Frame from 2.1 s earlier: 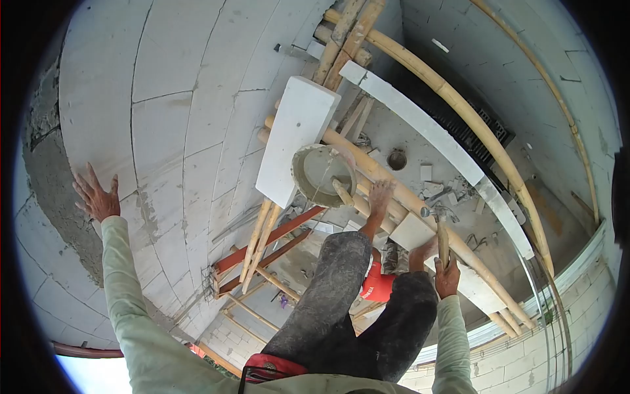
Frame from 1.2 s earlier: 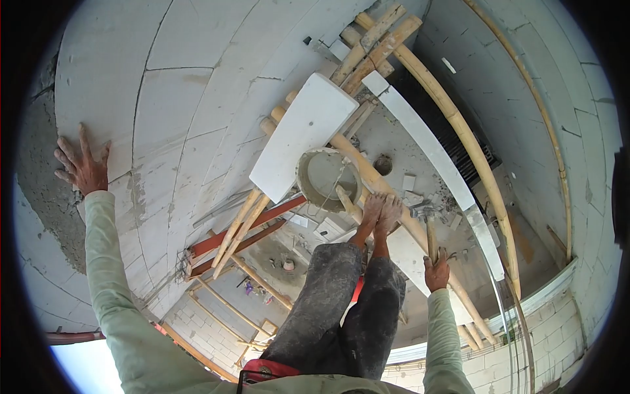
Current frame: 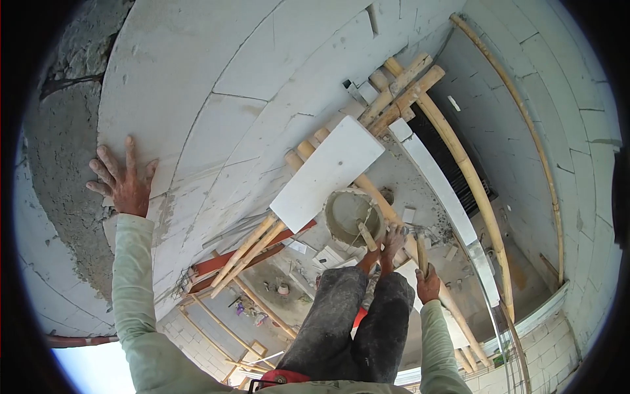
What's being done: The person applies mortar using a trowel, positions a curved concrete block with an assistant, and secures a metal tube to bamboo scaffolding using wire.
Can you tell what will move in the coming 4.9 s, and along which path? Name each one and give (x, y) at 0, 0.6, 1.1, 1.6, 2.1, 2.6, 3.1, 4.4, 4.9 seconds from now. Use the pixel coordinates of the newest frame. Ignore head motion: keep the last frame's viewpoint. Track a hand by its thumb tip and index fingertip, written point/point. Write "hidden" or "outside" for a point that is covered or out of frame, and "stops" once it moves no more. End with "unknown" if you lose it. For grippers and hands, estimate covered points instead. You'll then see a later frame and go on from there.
claw hammer with wooden handle: (421, 250) (426, 255) (428, 246) (425, 190) (431, 136) (421, 120) (410, 107) (376, 93) (377, 93)
right hand: (418, 269)/(429, 260) (421, 275)/(431, 268) (424, 265)/(434, 258) (420, 214)/(434, 205) (424, 160)/(435, 149) (417, 136)/(430, 126) (408, 126)/(420, 114) (379, 114)/(389, 97) (375, 114)/(385, 99)

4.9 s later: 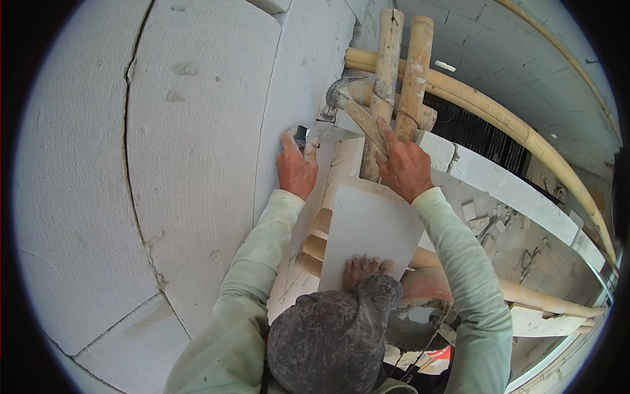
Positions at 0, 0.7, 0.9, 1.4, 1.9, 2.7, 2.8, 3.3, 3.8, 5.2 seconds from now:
claw hammer with wooden handle: (361, 116) (362, 116) (370, 101) (455, 121) (513, 167) (517, 205) (517, 207) (537, 254) (531, 317) (525, 323)
long metal nail: hidden hidden hidden hidden (320, 151) (313, 144) (315, 145) (339, 159) (350, 155) (345, 155)
left hand: (311, 138)/(296, 129) (314, 136)/(299, 126) (313, 139)/(297, 128) (316, 159)/(297, 148) (329, 152)/(316, 143) (320, 142)/(319, 145) (323, 148)/(316, 151) (350, 160)/(349, 163) (365, 162)/(363, 162) (347, 154)/(342, 159)
right hand: (381, 158)/(382, 120) (390, 145)/(390, 109) (388, 136)/(393, 101) (471, 165)/(478, 126) (518, 211)/(532, 176) (517, 247)/(531, 217) (519, 248)/(533, 217) (529, 286)/(543, 264) (518, 327)/(518, 326) (528, 301)/(530, 295)

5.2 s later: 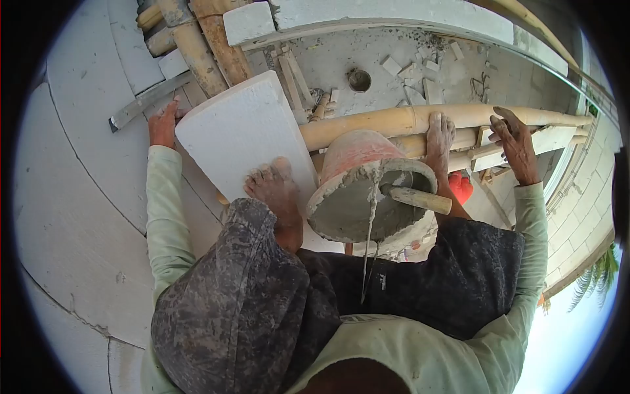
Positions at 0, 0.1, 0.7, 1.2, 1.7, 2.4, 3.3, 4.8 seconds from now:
long metal nail: (175, 98) (176, 100) (296, 23) (511, 85) (526, 140) (522, 141) (299, 113) (224, 48)
left hand: (174, 97)/(178, 104) (177, 99)/(179, 108) (295, 37)/(280, 37) (506, 87)/(503, 72) (476, 122)/(447, 63) (443, 182)/(399, 141) (403, 338)/(371, 304) (314, 385)/(285, 341)
right hand: (495, 117)/(495, 109) (478, 119)/(477, 110) (354, 40)/(339, 24) (517, 106)/(512, 86) (526, 151)/(522, 145) (518, 148)/(516, 145) (334, 109)/(316, 103) (232, 43)/(236, 41)

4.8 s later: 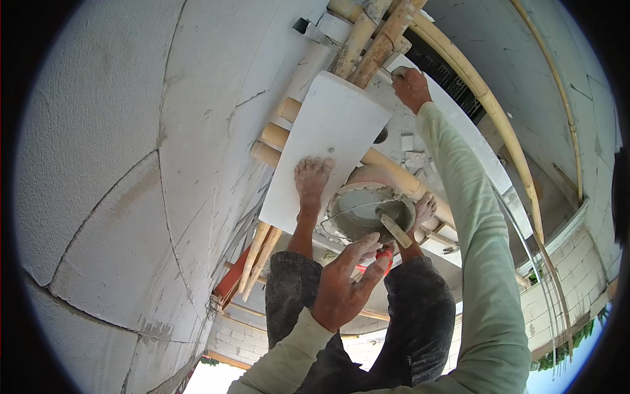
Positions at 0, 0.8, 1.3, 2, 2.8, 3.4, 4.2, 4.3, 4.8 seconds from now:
long metal nail: (387, 72) (418, 76) (469, 288) hidden hidden hidden hidden hidden hidden
left hand: (383, 262)/(373, 234) (382, 266)/(370, 236) (348, 306)/(333, 272) unknown
right hand: (395, 76)/(394, 75) (381, 70)/(381, 73) (480, 303)/(468, 298) unknown

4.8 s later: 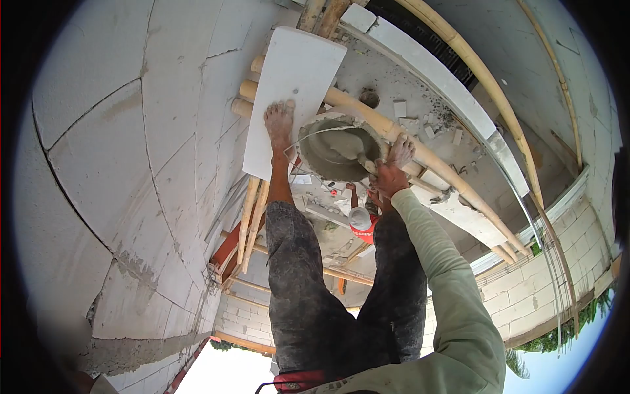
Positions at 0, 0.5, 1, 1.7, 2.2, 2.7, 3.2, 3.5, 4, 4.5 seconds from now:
mortar trowel with wooden handle: (356, 154) (356, 155) (357, 156) (361, 158) (365, 158) (420, 93) (424, 60) (393, 38) (381, 32) (440, 77)
right hand: (372, 175)/(377, 159) (384, 173)/(385, 155) (386, 174)/(387, 157) (392, 175)/(391, 160) (397, 177)/(395, 159) (446, 126)/(450, 110) (439, 90)/(445, 80) (415, 65)/(416, 54) (405, 58)/(405, 43) (452, 107)/(457, 93)

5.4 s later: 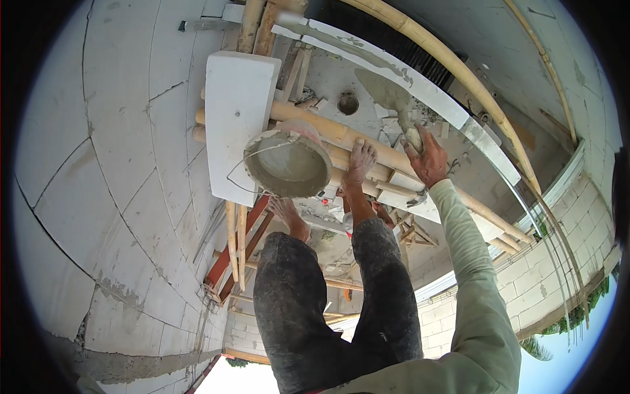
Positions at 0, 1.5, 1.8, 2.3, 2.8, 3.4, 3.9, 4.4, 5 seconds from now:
mortar trowel with wooden handle: (396, 101) (305, 171) (315, 166) (396, 76) (385, 60) (306, 30) (295, 24) (286, 85) (279, 179)
right hand: (406, 143)/(417, 122) (335, 183)/(334, 162) (354, 175)/(348, 153) (421, 105)/(421, 90) (405, 88)/(408, 70) (329, 52)/(329, 34) (319, 46)/(321, 27) unknown

